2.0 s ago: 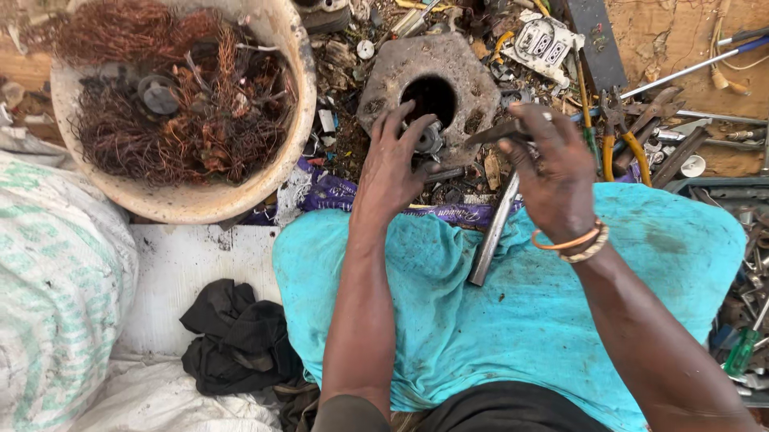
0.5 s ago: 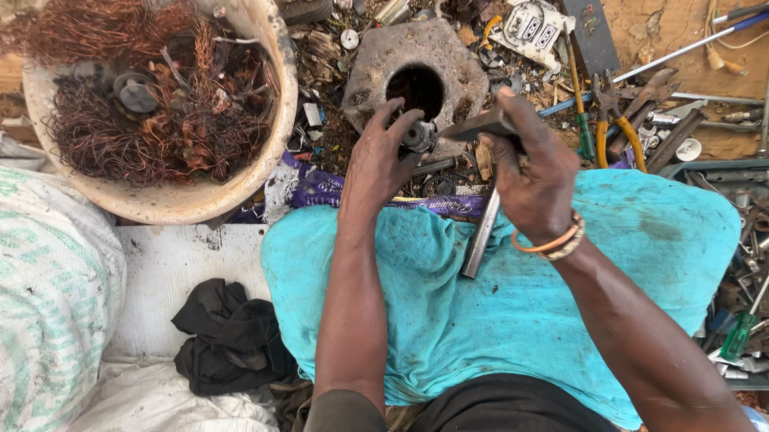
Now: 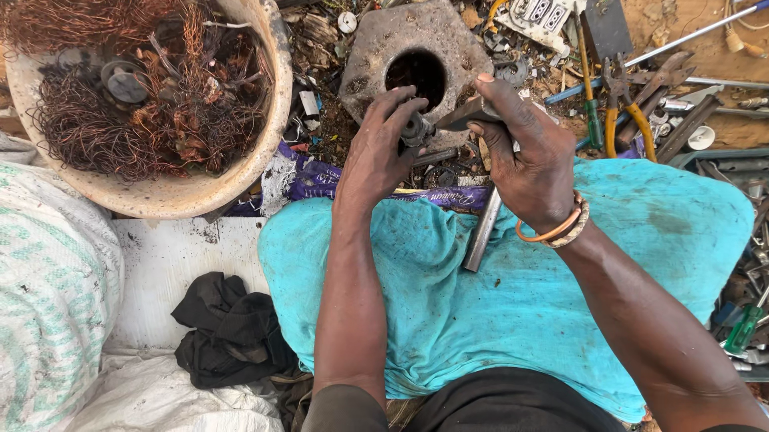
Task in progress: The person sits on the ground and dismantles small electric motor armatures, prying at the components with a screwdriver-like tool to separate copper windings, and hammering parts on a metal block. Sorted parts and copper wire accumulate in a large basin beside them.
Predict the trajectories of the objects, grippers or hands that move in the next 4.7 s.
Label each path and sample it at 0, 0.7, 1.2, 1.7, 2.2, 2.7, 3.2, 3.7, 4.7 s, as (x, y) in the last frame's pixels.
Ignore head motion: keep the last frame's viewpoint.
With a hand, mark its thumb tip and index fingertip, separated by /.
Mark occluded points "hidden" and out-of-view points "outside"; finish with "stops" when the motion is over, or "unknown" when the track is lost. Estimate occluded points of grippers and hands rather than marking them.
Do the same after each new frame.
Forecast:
small metal motor armature: (415, 130) (417, 129) (421, 126) (417, 124) (415, 128) (425, 135) (427, 127) (430, 119) (413, 125)
flat steel chisel: (471, 114) (465, 130) (473, 136) (556, 149) (546, 149) (552, 145) (531, 107) (503, 98) (437, 77)
left hand: (417, 157)/(424, 100) (410, 155)/(423, 99) (411, 168)/(425, 92) (433, 129)/(403, 108) (403, 102)/(390, 123) (420, 106)/(404, 127) (403, 92)/(415, 106) (390, 91)/(404, 110) (381, 97)/(396, 95)
right hand: (479, 124)/(486, 79) (465, 140)/(494, 94) (477, 144)/(514, 98) (566, 162)/(645, 125) (555, 165)/(630, 123) (558, 162)/(627, 123) (536, 104)/(593, 62) (481, 120)/(488, 89) (434, 128)/(444, 121)

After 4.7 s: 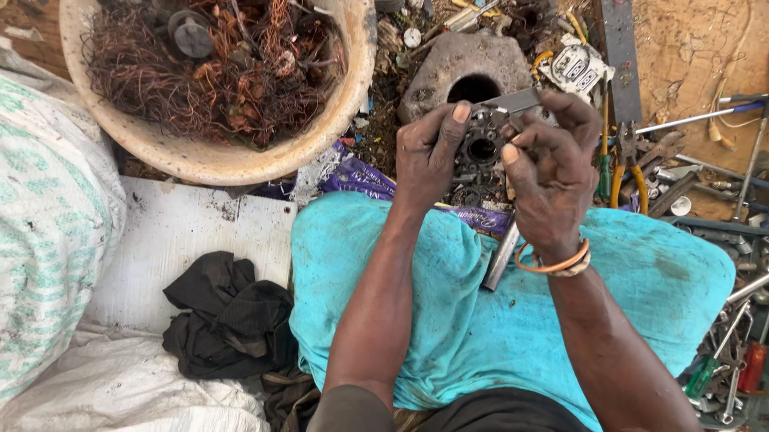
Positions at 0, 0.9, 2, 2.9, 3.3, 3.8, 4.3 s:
small metal motor armature: (483, 142) (488, 133) (482, 131) (453, 144) (441, 152) (449, 150) (455, 148)
flat steel chisel: (505, 104) (505, 104) (505, 104) (505, 104) (486, 120) (582, 150) (552, 146)
left hand: (463, 110)/(466, 112) (445, 112)/(478, 105) (458, 129)/(476, 103) (448, 184)/(472, 118) (430, 187)/(444, 124) (438, 181)/(456, 125) (441, 169)/(469, 123)
right hand: (505, 147)/(516, 143) (501, 169)/(530, 155) (479, 169)/(501, 161) (512, 156)/(533, 146) (510, 134)/(508, 113) (573, 149)/(592, 131) (537, 152)/(548, 124)

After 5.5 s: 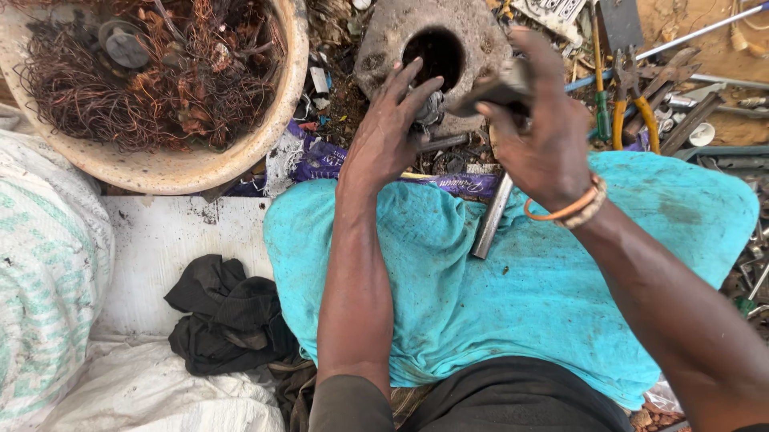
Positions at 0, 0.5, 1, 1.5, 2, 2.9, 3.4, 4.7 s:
small metal motor armature: (429, 109) (422, 108) (419, 106) (435, 103) (443, 102) (447, 100) (445, 105) (443, 105)
flat steel chisel: (483, 96) (511, 80) (535, 66) stops
metal-handled hammer: (502, 192) (502, 192) (530, 165) (531, 194) (670, 204) (516, 186) (492, 195) (552, 182)
left hand: (418, 142)/(441, 78) (418, 153)/(418, 68) (438, 126)/(421, 63) (413, 38)/(393, 9) (423, 42)/(400, 6) (420, 41)/(394, 4) (417, 46)/(389, 10) (414, 47)/(387, 9)
right hand: (484, 101)/(515, 35) (580, 89)/(558, 62) (505, 164)/(508, 167) (514, 213)/(536, 176) (630, 227)/(664, 190) (517, 209)/(525, 212) (488, 214)/(496, 207) (544, 216)/(555, 215)

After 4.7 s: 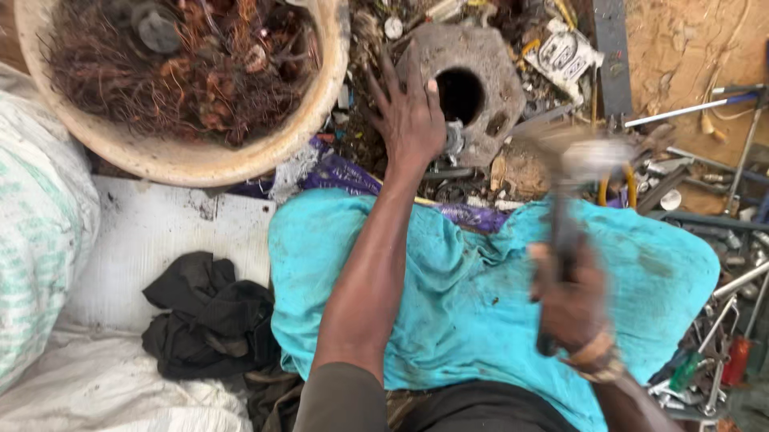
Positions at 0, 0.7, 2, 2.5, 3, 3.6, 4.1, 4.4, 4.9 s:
small metal motor armature: (451, 139) (447, 136) (445, 137) (440, 138) (434, 139) (425, 137) (425, 150) (438, 158) (440, 165)
flat steel chisel: (543, 118) (543, 118) (543, 118) (543, 118) (543, 118) (543, 118) (543, 118) (523, 137) (566, 152)
metal-handled hammer: (562, 228) (732, 268) (503, 218) (584, 197) (582, 214) (501, 270) (515, 272) stops
left hand: (432, 82)/(412, 44) (428, 85)/(408, 42) (423, 87)/(413, 45) (417, 84)/(398, 48) (413, 88)/(394, 47) (428, 119)/(415, 105) (427, 176)/(434, 126) (422, 176)/(453, 137) (443, 192)/(475, 144)
right hand: (536, 256)/(545, 256) (657, 264)/(668, 250) (492, 233)/(504, 225) (507, 233)/(510, 211) (530, 237)/(550, 219) (478, 262)/(477, 265) (525, 160)/(520, 129) (525, 151)/(516, 140) (531, 174)/(549, 154)

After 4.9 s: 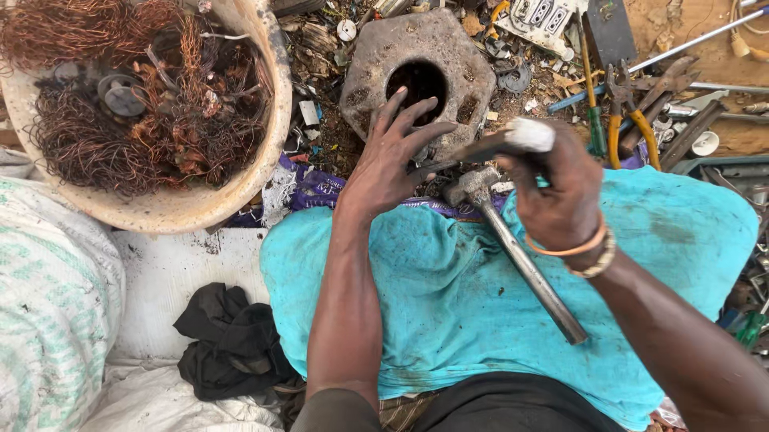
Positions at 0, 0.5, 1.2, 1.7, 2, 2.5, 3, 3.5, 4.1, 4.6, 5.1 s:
small metal motor armature: (421, 156) (426, 162) (436, 160) hidden hidden hidden hidden hidden hidden hidden hidden
flat steel chisel: (487, 146) (457, 139) (462, 140) (462, 143) (458, 152) (457, 157) (458, 163) (458, 163) (463, 153) (463, 149) (466, 144)
metal-handled hammer: (517, 252) (517, 252) (517, 252) (517, 252) (517, 252) (517, 252) (517, 252) (517, 252) (524, 237) (661, 231) outside
left hand: (431, 182)/(451, 127) (430, 173)/(448, 134) (444, 171)/(445, 139) (445, 162)/(444, 143) (449, 163)/(442, 145) (446, 166)/(442, 151) (443, 170)/(445, 146) (465, 165)/(467, 124) (468, 154)/(464, 133) (470, 141)/(462, 130) (481, 126)/(466, 127)
right hand: (505, 153)/(517, 129) (469, 147)/(485, 121) (473, 147)/(495, 121) (473, 149)/(494, 125) (473, 157)/(497, 130) (478, 163)/(501, 137) (470, 170)/(491, 152) (465, 167)/(480, 150) (496, 231)/(512, 210) (628, 273)/(627, 231) (688, 250)/(698, 226)

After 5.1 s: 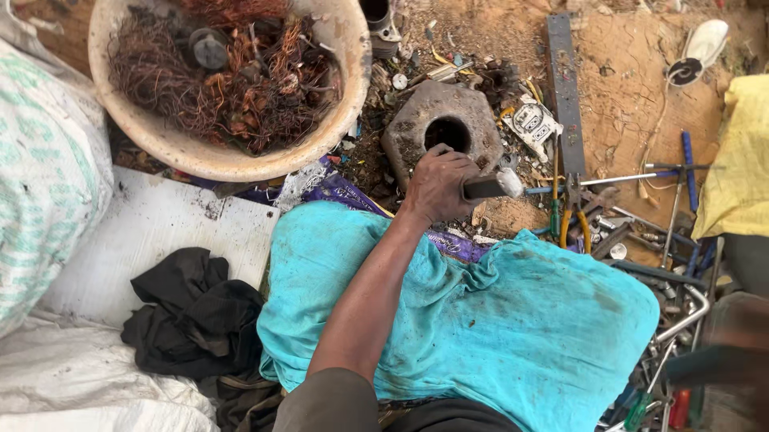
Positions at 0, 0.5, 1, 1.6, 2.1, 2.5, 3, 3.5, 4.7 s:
small metal motor armature: hidden hidden hidden hidden hidden hidden (437, 180) (437, 180) (370, 134)
flat steel chisel: (484, 187) (483, 187) (487, 188) (491, 175) (431, 166) (452, 180) (512, 243) hidden (459, 224)
metal-handled hammer: (727, 366) (714, 269) (650, 245) (726, 250) (601, 316) (572, 334) (573, 321) (548, 265) (541, 274)
left hand: (481, 187)/(471, 184) (472, 196)/(475, 177) (484, 197)/(478, 181) (481, 188)/(480, 166) (480, 178)/(468, 173) (486, 198)/(479, 185) (505, 248)/(526, 228) (474, 218)/(481, 213) (358, 130)/(336, 98)
right hand: (634, 286)/(637, 276) (637, 285)/(648, 273) (592, 256)/(605, 242) (629, 274)/(648, 263) (561, 321)/(578, 317) (538, 338)/(552, 335) (540, 323)/(553, 317) (535, 259)/(533, 256) (531, 224)/(551, 215)

